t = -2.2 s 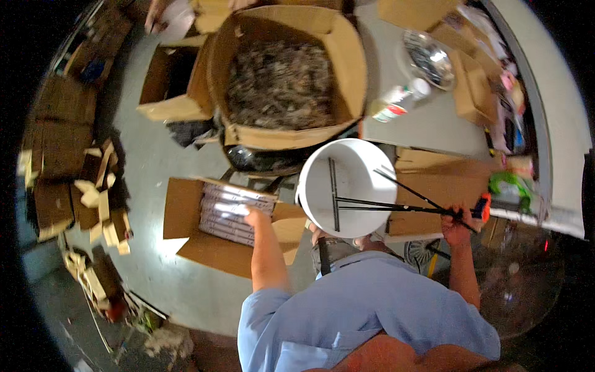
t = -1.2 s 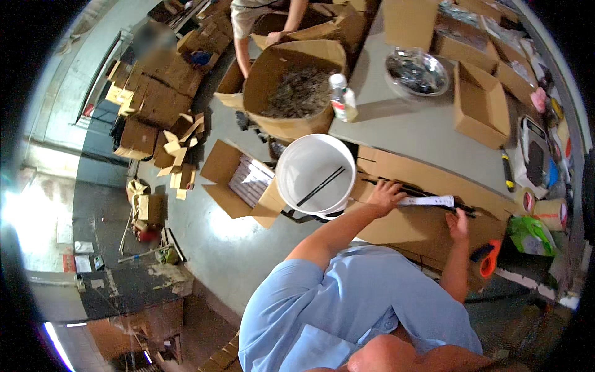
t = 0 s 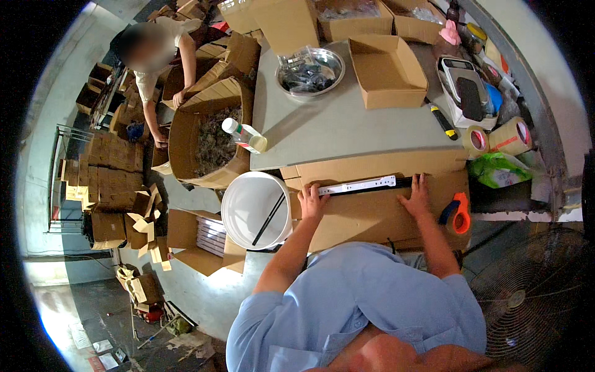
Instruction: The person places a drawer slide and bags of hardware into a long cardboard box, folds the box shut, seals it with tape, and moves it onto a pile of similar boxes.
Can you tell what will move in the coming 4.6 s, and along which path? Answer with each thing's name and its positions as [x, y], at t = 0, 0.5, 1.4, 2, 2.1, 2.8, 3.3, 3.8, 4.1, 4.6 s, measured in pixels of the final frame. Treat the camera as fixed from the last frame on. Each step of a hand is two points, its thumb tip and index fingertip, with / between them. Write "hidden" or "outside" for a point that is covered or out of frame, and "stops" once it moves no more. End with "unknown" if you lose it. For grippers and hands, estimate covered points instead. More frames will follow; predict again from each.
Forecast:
orange and blue tape dispenser: [456, 214] [456, 214] [460, 210] [399, 125] stops
long cardboard box: [377, 200] [377, 200] [380, 196] [374, 189] [375, 187] [365, 191] [365, 194] [373, 196] [375, 197] [373, 205]
clear bag of black hardware: hidden hidden hidden hidden hidden [314, 101] [391, 168] [407, 187] [407, 189] [412, 196]
left hand: [328, 197]/[319, 186] [323, 198]/[310, 182] [343, 242]/[363, 218] [348, 214]/[351, 198] [351, 220]/[353, 203] [350, 223]/[355, 209] [349, 217]/[353, 199] [350, 220]/[351, 203] [352, 219]/[352, 203] [407, 212]/[406, 194]
right hand: [398, 196]/[415, 173] [432, 283]/[421, 246] [444, 220]/[449, 209] [408, 142]/[407, 142] [396, 133]/[395, 132] [312, 114]/[312, 104] [403, 170]/[398, 160] [412, 182]/[414, 165] [407, 188]/[417, 172] [416, 192]/[424, 185]

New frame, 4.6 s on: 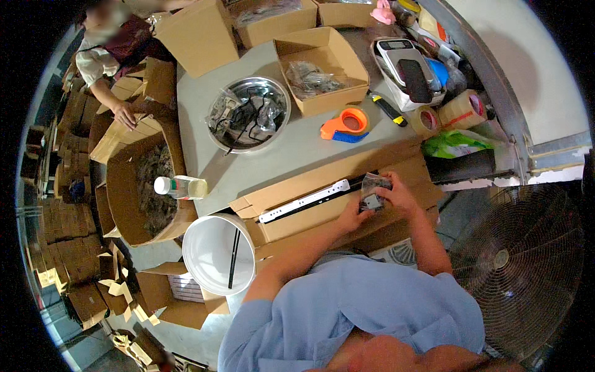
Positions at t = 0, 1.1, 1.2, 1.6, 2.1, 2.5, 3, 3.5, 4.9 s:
clear bag of black hardware: [373, 193] [361, 188] stops
clear bag of dark fittings: [269, 115] [269, 115] [269, 115] [269, 119] [389, 182] [379, 187] [386, 182] [394, 176] [394, 176]
clear bag of silver hardware: [224, 108] [224, 108] [224, 108] [224, 114] [220, 93] [321, 199] [366, 190] [345, 232] [335, 211]
bunch of black wire hooks: [240, 121] [240, 121] [240, 121] [240, 121] [240, 121] [240, 121] [240, 121] [259, 119] [262, 215]
small bag of dark parts: hidden hidden hidden hidden [244, 111] [244, 111] [244, 111] [244, 111] [254, 125]
left hand: [372, 211]/[366, 193] [271, 216]/[260, 215] [270, 211]/[253, 208] [215, 119]/[207, 115] [205, 107]/[200, 109] [306, 201]/[301, 197] [348, 205]/[342, 188] [253, 135]/[243, 117] [275, 227]/[268, 208]
right hand: [376, 190]/[382, 178] [324, 152]/[327, 139] [293, 131]/[293, 122] [279, 117]/[272, 110] [401, 184]/[396, 169] [386, 179]/[391, 171] [381, 183]/[386, 175] [359, 218]/[363, 214] [262, 136]/[265, 122]

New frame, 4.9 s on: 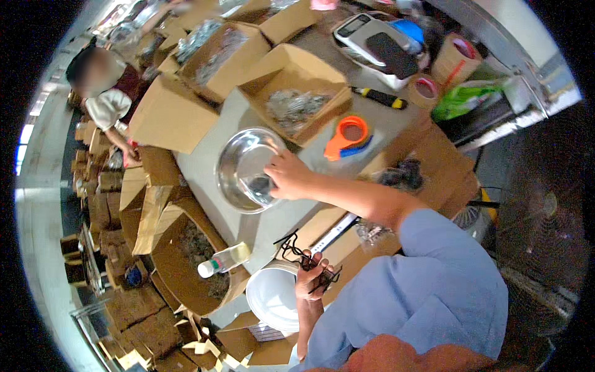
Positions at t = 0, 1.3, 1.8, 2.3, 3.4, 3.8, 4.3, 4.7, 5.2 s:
long cardboard box: [377, 209] [377, 209] [377, 209] [377, 209] [377, 209] [374, 212] [385, 222] [396, 229] [372, 230]
clear bag of silver hardware: [372, 233] [372, 233] [372, 233] [372, 233] [387, 236] hidden hidden hidden hidden
bunch of black wire hooks: [305, 261] [417, 173] [417, 172] [420, 169] [414, 200] stops
small bag of dark parts: [260, 187] [398, 172] [400, 178] [402, 180] hidden hidden hidden hidden hidden
shallow cardboard tray: [295, 95] [295, 95] [295, 95] [295, 95] [295, 79] [335, 99] [354, 239] [365, 228] [290, 82]
bunch of clear hardware bags: [296, 107] [296, 107] [296, 107] [296, 107] [296, 91] [351, 120] [385, 247] [376, 237] [367, 225]
left hand: [321, 267]/[308, 252] [404, 195]/[395, 166] [404, 195]/[389, 171] [403, 193]/[391, 170] [397, 244]/[402, 225] [392, 241]/[393, 226] [388, 238]/[387, 224] [393, 249]/[378, 236] [357, 240]/[349, 232]
right hand: [274, 189]/[270, 175] [421, 178]/[428, 164] [420, 187]/[424, 182] [425, 158]/[432, 158] [340, 84]/[337, 89] [420, 119]/[407, 110] [411, 219]/[417, 191] [430, 188]/[432, 160] [342, 95]/[337, 91]

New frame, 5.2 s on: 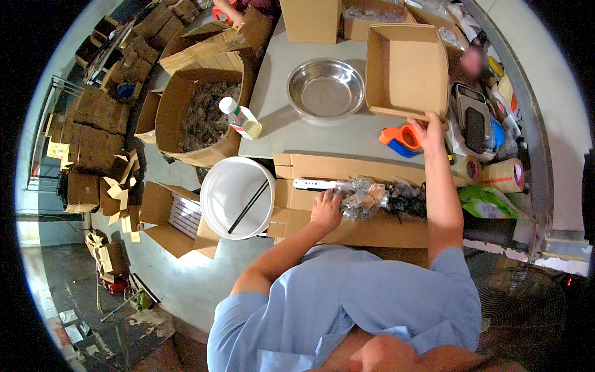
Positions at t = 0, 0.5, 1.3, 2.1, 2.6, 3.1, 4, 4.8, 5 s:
long cardboard box: [358, 203] [358, 203] [358, 203] [368, 204] [376, 202] [381, 204] [382, 204] [378, 206] [371, 206]
bunch of clear hardware bags: [364, 198] [364, 198] [358, 199] hidden hidden hidden [378, 203] hidden hidden
left hand: [337, 207]/[338, 195] [307, 210]/[302, 203] [340, 218]/[341, 191] [335, 202]/[331, 184] [353, 220]/[366, 193] [357, 227]/[369, 198] [358, 222]/[377, 190] [364, 224]/[379, 203] [385, 228]/[400, 211]
right hand: [426, 112]/[424, 108] [395, 144]/[399, 136] [379, 185]/[387, 160] [386, 210]/[385, 188] [400, 222]/[407, 184] [414, 233]/[420, 196] [432, 202]/[434, 202] [414, 235]/[419, 198] [413, 225]/[418, 192]

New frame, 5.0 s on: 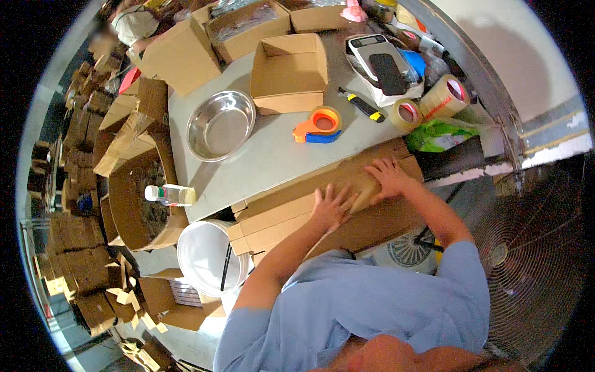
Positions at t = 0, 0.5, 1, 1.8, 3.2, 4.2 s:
orange and blue tape dispenser: [318, 126] [334, 132] [383, 180] [391, 249] [293, 263] [315, 208]
long cardboard box: [325, 205] [324, 209] [328, 211] [332, 205] [307, 218] hidden
left hand: [352, 217]/[356, 194] [365, 212]/[366, 190] [366, 211]/[367, 191] [386, 196]/[384, 172] [285, 236]/[277, 212] unknown
right hand: [379, 199]/[365, 166] [342, 149]/[338, 131] [385, 174]/[380, 163] [395, 246]/[391, 238] [300, 249]/[304, 243] [283, 204]/[285, 198]

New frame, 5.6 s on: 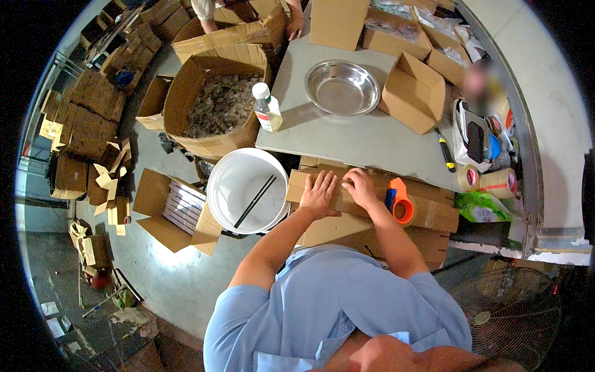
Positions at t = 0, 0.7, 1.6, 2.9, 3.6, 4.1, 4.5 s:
orange and blue tape dispenser: [400, 202] [400, 202] [400, 202] [400, 202] [336, 199] [317, 198] [341, 202]
right hand: [345, 184]/[348, 179] [346, 180]/[349, 178] [310, 186]/[299, 178] [332, 191]/[333, 177] [350, 211]/[354, 191] [337, 204]/[327, 186] [358, 208]/[345, 191]

